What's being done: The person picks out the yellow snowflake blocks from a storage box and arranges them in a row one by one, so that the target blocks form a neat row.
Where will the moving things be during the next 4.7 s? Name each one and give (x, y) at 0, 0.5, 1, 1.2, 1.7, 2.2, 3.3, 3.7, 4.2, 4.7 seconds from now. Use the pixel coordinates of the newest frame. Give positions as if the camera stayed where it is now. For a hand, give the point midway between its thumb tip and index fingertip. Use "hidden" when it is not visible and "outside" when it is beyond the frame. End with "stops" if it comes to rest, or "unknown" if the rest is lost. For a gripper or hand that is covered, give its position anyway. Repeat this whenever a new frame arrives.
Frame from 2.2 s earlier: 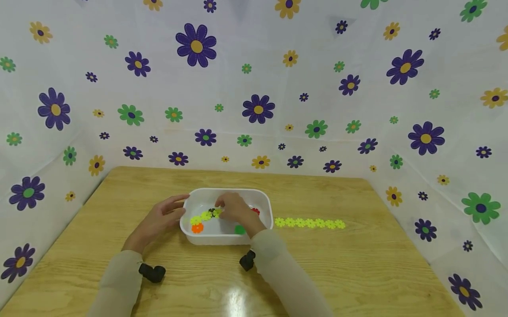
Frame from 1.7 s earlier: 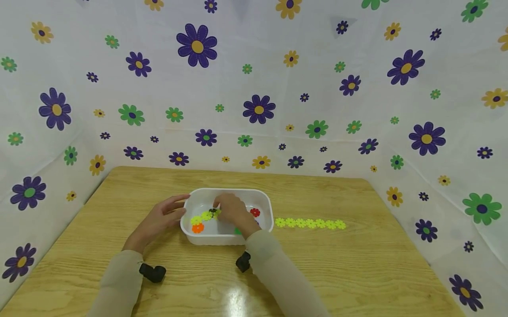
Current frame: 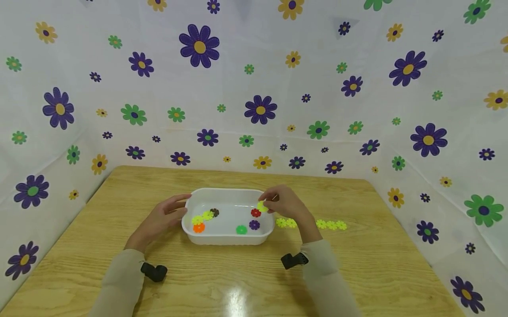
yellow snowflake block: (262, 207) (282, 207) (300, 210) (307, 211) (322, 213) (341, 216) (350, 222) (351, 224) stops
right hand: (263, 202) (283, 201) (300, 204) (307, 206) (322, 208) (341, 210) (351, 216) (352, 219) (352, 220) (351, 216)

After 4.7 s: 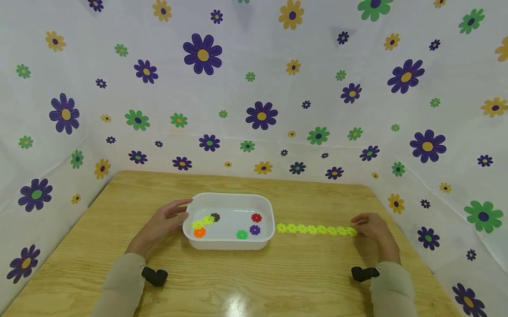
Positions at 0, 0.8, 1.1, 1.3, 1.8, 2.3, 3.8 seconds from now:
right hand: (351, 221) (303, 204) (286, 202) (276, 202) (251, 206) (233, 210) (213, 219)

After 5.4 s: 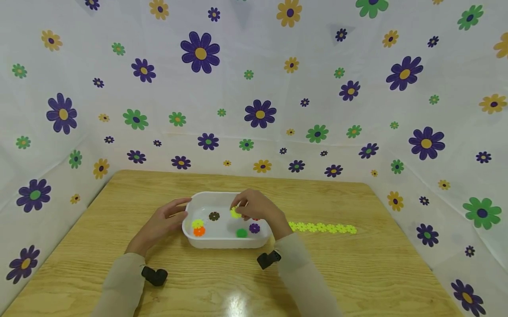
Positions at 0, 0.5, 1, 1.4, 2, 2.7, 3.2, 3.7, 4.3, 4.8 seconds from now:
yellow snowflake block: (236, 212) (256, 213) (276, 213) (296, 213) (326, 214) (344, 216) (356, 217) (361, 223) (361, 228) (361, 230)
right hand: (236, 209) (256, 210) (277, 209) (294, 208) (324, 209) (342, 210) (355, 211) (360, 218) (361, 224) (362, 223)

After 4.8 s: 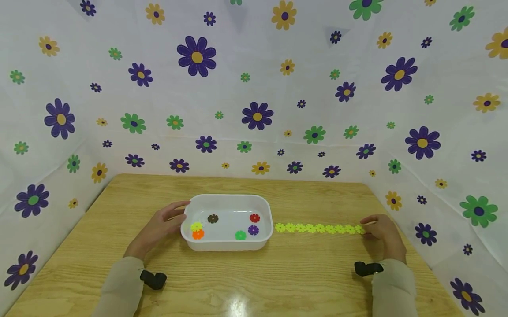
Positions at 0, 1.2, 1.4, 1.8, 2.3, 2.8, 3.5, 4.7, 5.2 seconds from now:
yellow snowflake block: (197, 226) (197, 226) (197, 226) (197, 226) (197, 226) (197, 226) (194, 227) (221, 216) (240, 214)
right hand: (361, 223) (267, 202) (252, 206) (229, 214) (209, 220) (201, 223) (201, 225) (225, 211) (243, 209)

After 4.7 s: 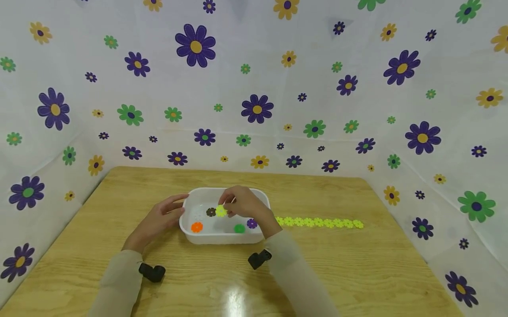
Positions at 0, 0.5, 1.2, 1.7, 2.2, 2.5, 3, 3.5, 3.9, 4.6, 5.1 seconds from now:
yellow snowflake block: (221, 210) (239, 209) (271, 205) (291, 207) (308, 208) (315, 209) (328, 212) (339, 215) (348, 217) (362, 220) (367, 222)
right hand: (225, 205) (242, 203) (273, 199) (293, 200) (308, 203) (315, 204) (328, 208) (339, 210) (349, 211) (364, 213) (368, 216)

